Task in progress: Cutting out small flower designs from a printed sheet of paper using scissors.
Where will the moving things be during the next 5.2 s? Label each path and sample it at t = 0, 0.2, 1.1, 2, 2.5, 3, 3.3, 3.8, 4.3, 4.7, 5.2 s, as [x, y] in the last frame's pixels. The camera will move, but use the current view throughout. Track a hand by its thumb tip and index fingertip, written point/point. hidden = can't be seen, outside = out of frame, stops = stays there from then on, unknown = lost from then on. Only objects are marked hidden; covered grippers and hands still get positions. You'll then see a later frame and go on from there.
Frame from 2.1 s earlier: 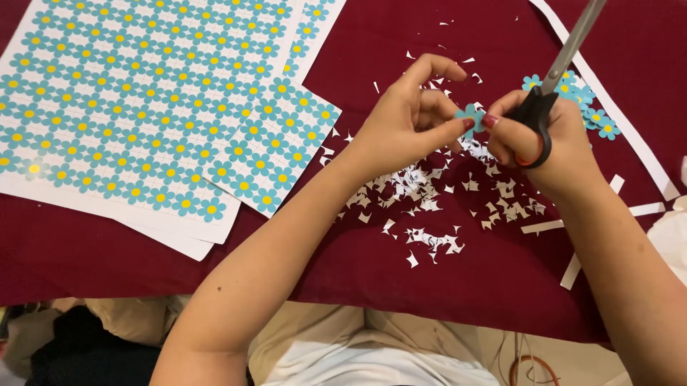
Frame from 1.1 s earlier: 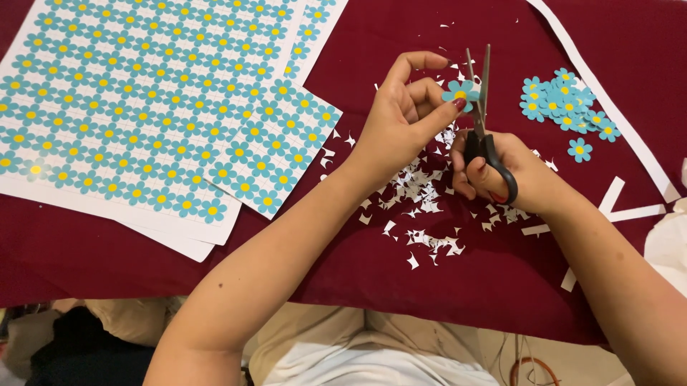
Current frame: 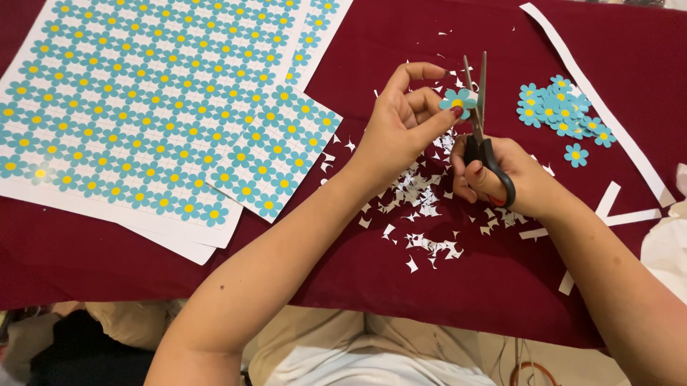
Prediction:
left hand: [457, 113]/[445, 79] [458, 112]/[445, 79] [456, 113]/[444, 79] [454, 111]/[440, 74] [452, 108]/[437, 72] [449, 104]/[433, 68] [447, 105]/[430, 66] [448, 108]/[429, 60] stops
right hand: [465, 167]/[461, 177] [466, 164]/[462, 177] [463, 165]/[467, 181] [464, 167]/[474, 181] [462, 168]/[476, 184] [464, 171]/[475, 186] [462, 172]/[475, 185] [463, 171]/[472, 186] [461, 170]/[475, 186] stops

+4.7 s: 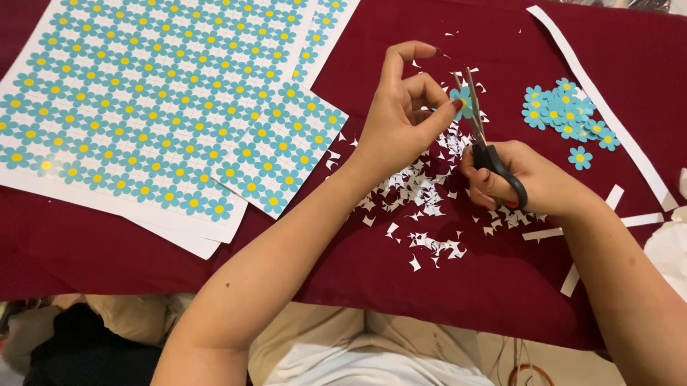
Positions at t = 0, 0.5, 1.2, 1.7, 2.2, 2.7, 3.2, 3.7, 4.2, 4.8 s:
black-handled scissors: [479, 133] [478, 133] [476, 135] [476, 136] [475, 136] [540, 97] [546, 92] [502, 136] [482, 156] [478, 155]
blue paper flower: [464, 103] [463, 101] [464, 102] [464, 102] [463, 101] [475, 121] [489, 131] [442, 71] [472, 117] [472, 117]
left hand: [455, 106]/[436, 59] [455, 103]/[434, 58] [454, 101]/[428, 60] [456, 101]/[426, 58] [455, 98]/[426, 57] [467, 119]/[453, 74] [484, 146]/[484, 96] [434, 79]/[428, 39] [469, 122]/[471, 106] [467, 117]/[480, 105]
right hand: [470, 173]/[481, 189] [466, 170]/[482, 189] [465, 177]/[482, 189] [465, 180]/[481, 190] [463, 179]/[476, 189] [494, 134]/[482, 145] [492, 137]/[500, 153] [516, 168]/[481, 196] [496, 205]/[480, 211] [488, 209]/[473, 206]

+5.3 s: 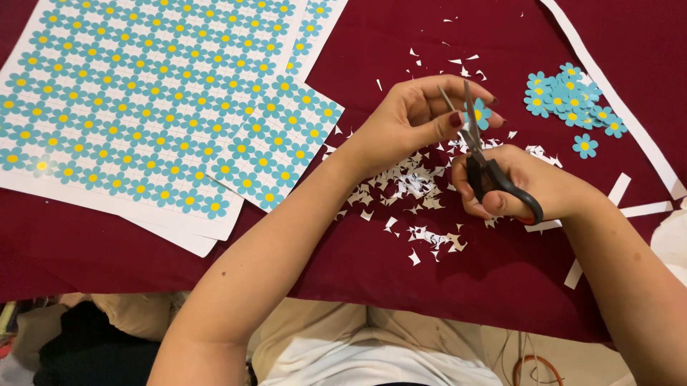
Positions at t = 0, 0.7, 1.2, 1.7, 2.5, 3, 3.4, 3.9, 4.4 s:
black-handled scissors: [476, 149] [474, 148] [474, 145] [475, 143] [478, 140] [479, 138] [479, 138] [550, 83] [537, 89]
blue paper flower: [477, 115] [476, 115] [473, 111] [473, 108] [468, 103] [468, 102] [468, 101] [456, 76] [470, 116]
left hand: [467, 122]/[491, 103] [467, 123]/[490, 106] [464, 114]/[479, 100] [466, 117]/[477, 97] [463, 117]/[471, 66] [463, 116]/[466, 64] [463, 115]/[468, 64] [453, 93]/[449, 51] [471, 112]/[473, 92]
right hand: [486, 205]/[474, 203] [483, 203]/[478, 201] [484, 203]/[479, 201] [483, 200]/[481, 201] [485, 195]/[483, 199] [486, 194]/[487, 197] [482, 194]/[486, 198] [477, 131]/[475, 122] [466, 136]/[488, 112]

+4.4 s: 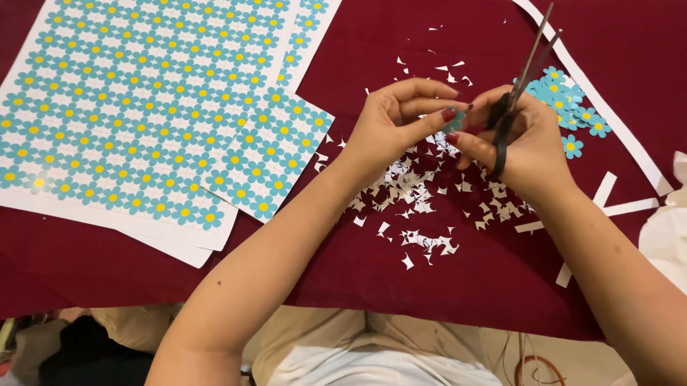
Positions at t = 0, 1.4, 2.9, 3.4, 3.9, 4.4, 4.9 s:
black-handled scissors: [516, 92] [556, 114] [640, 45] [677, 37] [619, 35] [640, 43] [639, 38]
blue paper flower: [454, 120] [433, 96] [538, 69] hidden hidden hidden hidden
blue paper flower: hidden hidden [427, 110] [427, 110] [427, 110] [430, 107] [482, 86]
left hand: [453, 117]/[455, 97] [422, 99]/[406, 70] [424, 97]/[425, 96] [391, 80]/[395, 76] [404, 90]/[409, 84] [404, 101]/[428, 88] [457, 69]/[468, 66]
right hand: [452, 140]/[471, 116] [469, 169]/[497, 149] [561, 79]/[585, 67] [614, 48]/[646, 76] [544, 70]/[583, 50] [566, 80]/[593, 49] [571, 72]/[603, 52]

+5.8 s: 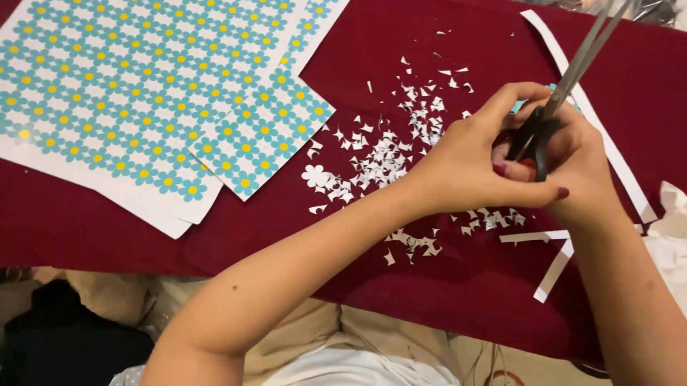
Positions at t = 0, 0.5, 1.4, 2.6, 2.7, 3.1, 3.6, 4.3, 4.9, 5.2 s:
black-handled scissors: [554, 103] [625, 84] [605, 106] [453, 159] [442, 174] [439, 185] stops
small flower-print paper piece: [263, 133] [263, 133] [390, 174] [321, 130] [328, 132] [352, 140] [361, 143] stops
left hand: [555, 194]/[552, 103] [296, 138]/[246, 75] [374, 152]/[373, 119] [366, 148]/[316, 123] [375, 151]/[334, 121] [397, 165]/[357, 130] [404, 170]/[365, 136] [407, 174]/[369, 138] [404, 167]/[380, 143] [406, 169]/[382, 145]
right hand: [500, 164]/[525, 116] [570, 150]/[571, 89] [539, 158]/[555, 109] [451, 220]/[420, 195] [453, 229]/[417, 207] [450, 255]/[424, 229] [447, 255]/[428, 230] [449, 257]/[432, 231] [441, 246]/[435, 228] [441, 243]/[440, 233]

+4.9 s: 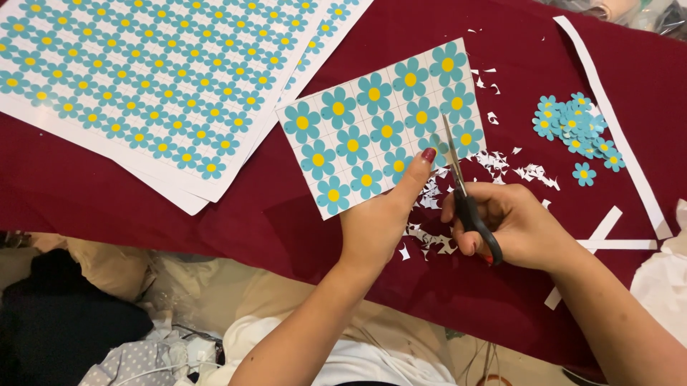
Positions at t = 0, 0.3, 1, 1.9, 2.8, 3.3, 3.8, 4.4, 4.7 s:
black-handled scissors: [457, 176] [460, 177] [471, 176] [472, 167] [477, 161] [485, 151] [496, 148] [488, 143] [491, 140]
small flower-print paper piece: [385, 131] [388, 133] [405, 141] [411, 147] [417, 147] [425, 133] [437, 139] [434, 136] [436, 132]
left hand: [427, 159]/[403, 132] [430, 161]/[406, 135] [443, 173]/[426, 148] [447, 181]/[430, 153] [450, 183]/[439, 160] [400, 152]/[383, 146] [418, 160]/[414, 156] [415, 160]/[398, 154] [415, 157]/[398, 155]
right hand: [457, 244]/[448, 225] [456, 241]/[453, 231] [482, 245]/[458, 228] [484, 233]/[458, 220] [484, 226]/[459, 216] [488, 213]/[470, 211] [503, 204]/[506, 230] [478, 204]/[487, 220] [471, 193]/[496, 218]

